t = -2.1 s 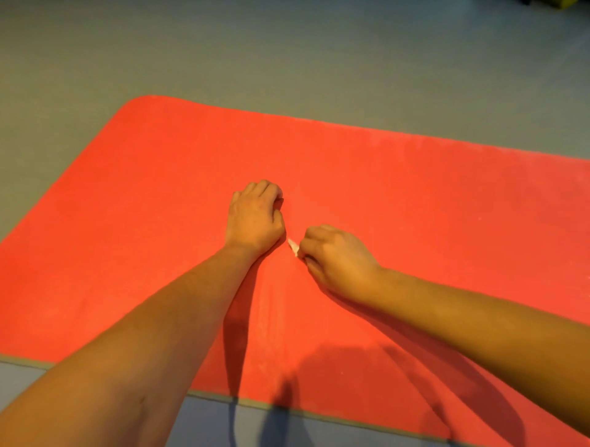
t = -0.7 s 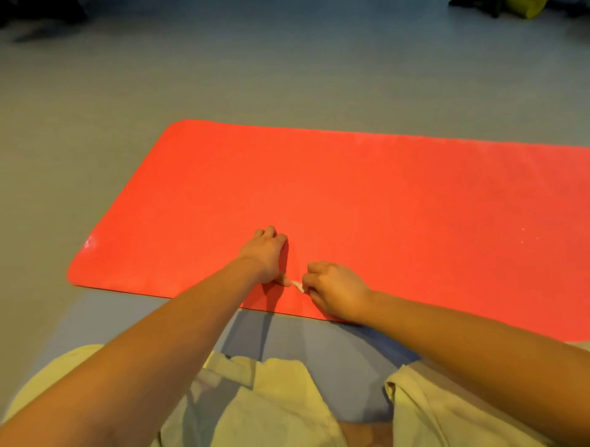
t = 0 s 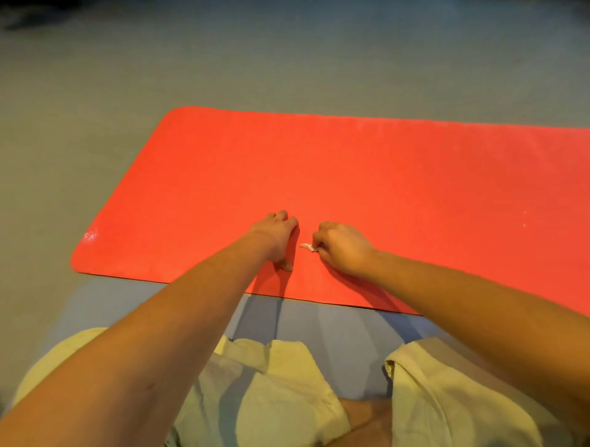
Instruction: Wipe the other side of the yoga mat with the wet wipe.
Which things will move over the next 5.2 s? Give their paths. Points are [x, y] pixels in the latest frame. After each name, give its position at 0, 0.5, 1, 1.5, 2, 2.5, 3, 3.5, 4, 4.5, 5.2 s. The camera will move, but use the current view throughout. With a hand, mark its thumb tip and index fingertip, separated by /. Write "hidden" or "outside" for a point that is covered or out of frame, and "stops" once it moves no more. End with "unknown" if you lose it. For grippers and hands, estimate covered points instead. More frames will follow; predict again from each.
crumpled white wet wipe: [309, 247] [310, 252] [313, 271] [316, 237] [323, 180] [324, 170] [327, 176] [330, 114] [332, 125] [333, 143] [333, 180]
left hand: [291, 274]/[294, 225] [291, 264]/[296, 213] [298, 248]/[299, 207] [309, 232]/[304, 200] [306, 232]/[310, 187] [311, 188]/[313, 184] [316, 173]/[313, 172] [321, 163]/[322, 149] [321, 162]/[321, 150] [320, 163]/[320, 156] [321, 173]/[325, 168]
right hand: [320, 249]/[316, 251] [321, 256]/[322, 259] [326, 274]/[327, 277] [327, 245]/[327, 248] [333, 183]/[330, 185] [334, 175]/[331, 177] [336, 181]/[333, 183] [343, 116]/[338, 117] [344, 129]/[339, 130] [342, 146]/[340, 151] [343, 187]/[341, 191]

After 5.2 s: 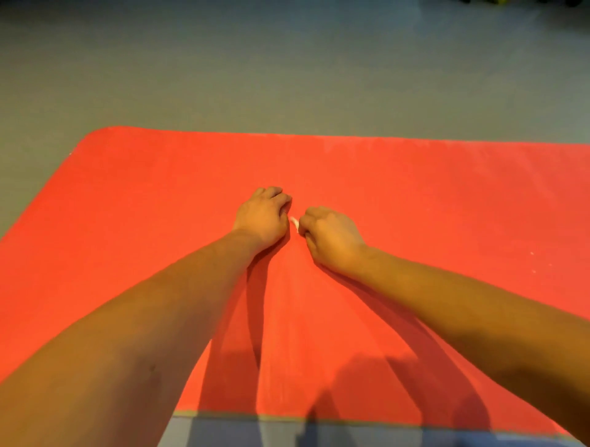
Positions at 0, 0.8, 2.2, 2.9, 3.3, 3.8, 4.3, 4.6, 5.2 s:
red yoga mat: [383, 244] [383, 244] [362, 243] [351, 228] [312, 245] [316, 240] stops
crumpled white wet wipe: [296, 223] [296, 343] hidden [311, 334] [254, 379] [237, 378] [233, 363] [239, 335] [247, 274]
left hand: [282, 211]/[288, 202] [269, 320]/[273, 303] [236, 396]/[253, 365] [162, 337]/[195, 325] [163, 375]/[154, 368] [221, 353]/[229, 324] [232, 351]/[242, 284] [240, 326]/[240, 276] [236, 288]/[235, 265]
right hand: [309, 231]/[307, 237] [308, 349]/[307, 355] [374, 415]/[367, 399] [343, 378]/[319, 333] [284, 405]/[270, 394] [238, 395]/[253, 379] [251, 368]/[245, 364] [253, 340]/[242, 337] [255, 276]/[252, 276]

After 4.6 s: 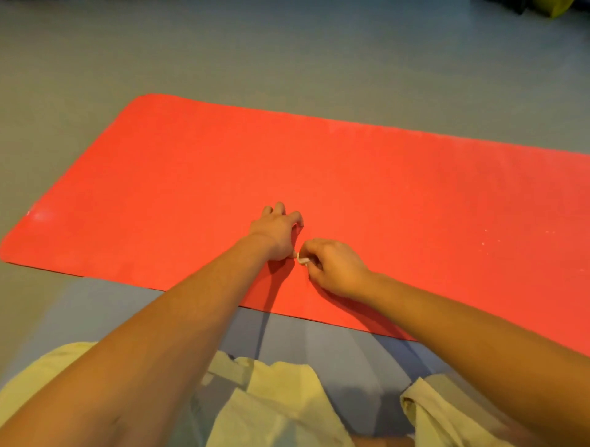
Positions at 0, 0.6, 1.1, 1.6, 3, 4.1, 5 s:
crumpled white wet wipe: [302, 260] [308, 220] [316, 180] [314, 191] [329, 123] [335, 137] [337, 153]
left hand: [298, 258]/[300, 222] [296, 231]/[295, 215] [295, 220]/[295, 207] [303, 204]/[301, 193] [323, 171]/[321, 158] [324, 171]/[321, 157] [316, 168]/[319, 165]
right hand: [312, 264]/[304, 261] [314, 222]/[311, 223] [323, 180]/[321, 182] [320, 192]/[319, 192] [335, 125]/[332, 126] [342, 140]/[340, 140] [345, 155]/[341, 156]

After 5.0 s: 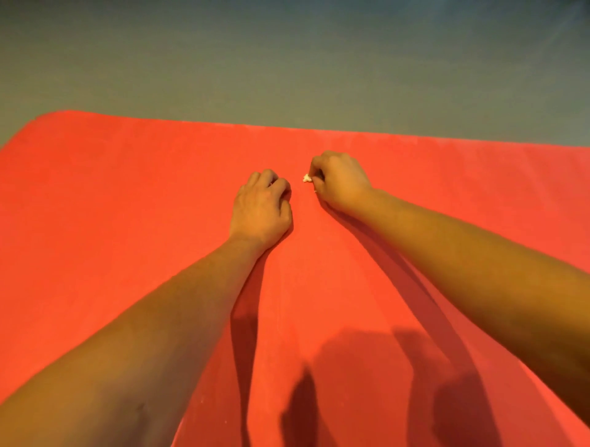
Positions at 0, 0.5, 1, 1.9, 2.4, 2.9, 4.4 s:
crumpled white wet wipe: [308, 179] [298, 255] [297, 291] [295, 366] outside outside hidden
left hand: [280, 203]/[284, 197] [277, 202]/[283, 199] [286, 221]/[285, 215] [282, 328]/[280, 325] [276, 379]/[275, 370] outside/[275, 396] outside/[299, 431]
right hand: [319, 181]/[314, 182] [312, 260]/[308, 261] [312, 300]/[308, 300] [312, 372]/[315, 372] outside outside outside/[360, 445]

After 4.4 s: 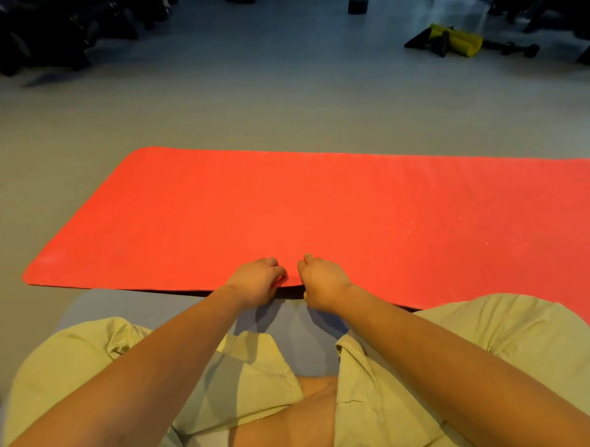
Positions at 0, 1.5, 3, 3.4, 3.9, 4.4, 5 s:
red yoga mat: [318, 217] [288, 217] stops
crumpled white wet wipe: hidden [267, 297] [263, 228] [262, 220] [274, 193] [284, 159] [291, 157]
left hand: [281, 291]/[282, 278] [249, 281]/[254, 258] [249, 236]/[253, 229] [254, 227]/[255, 217] [262, 215]/[263, 203] [274, 198]/[275, 189] [276, 198]/[276, 189]
right hand: [311, 288]/[307, 275] [266, 284]/[263, 286] [267, 230]/[268, 231] [268, 224]/[270, 227] [276, 195]/[279, 198] [286, 163]/[288, 162] [294, 158]/[295, 158]

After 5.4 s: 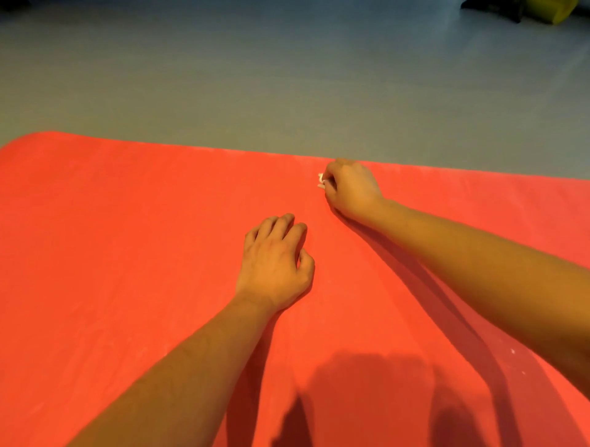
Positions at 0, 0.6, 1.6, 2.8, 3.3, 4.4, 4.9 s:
crumpled white wet wipe: [322, 181] [320, 205] [321, 251] outside outside outside outside
left hand: [301, 255]/[300, 233] [294, 255]/[298, 241] [294, 250]/[295, 242] outside/[291, 358] outside/[293, 366] outside/[295, 356] outside/[298, 355]
right hand: [329, 184]/[329, 186] [329, 209]/[333, 211] [325, 260]/[332, 255] outside outside outside outside

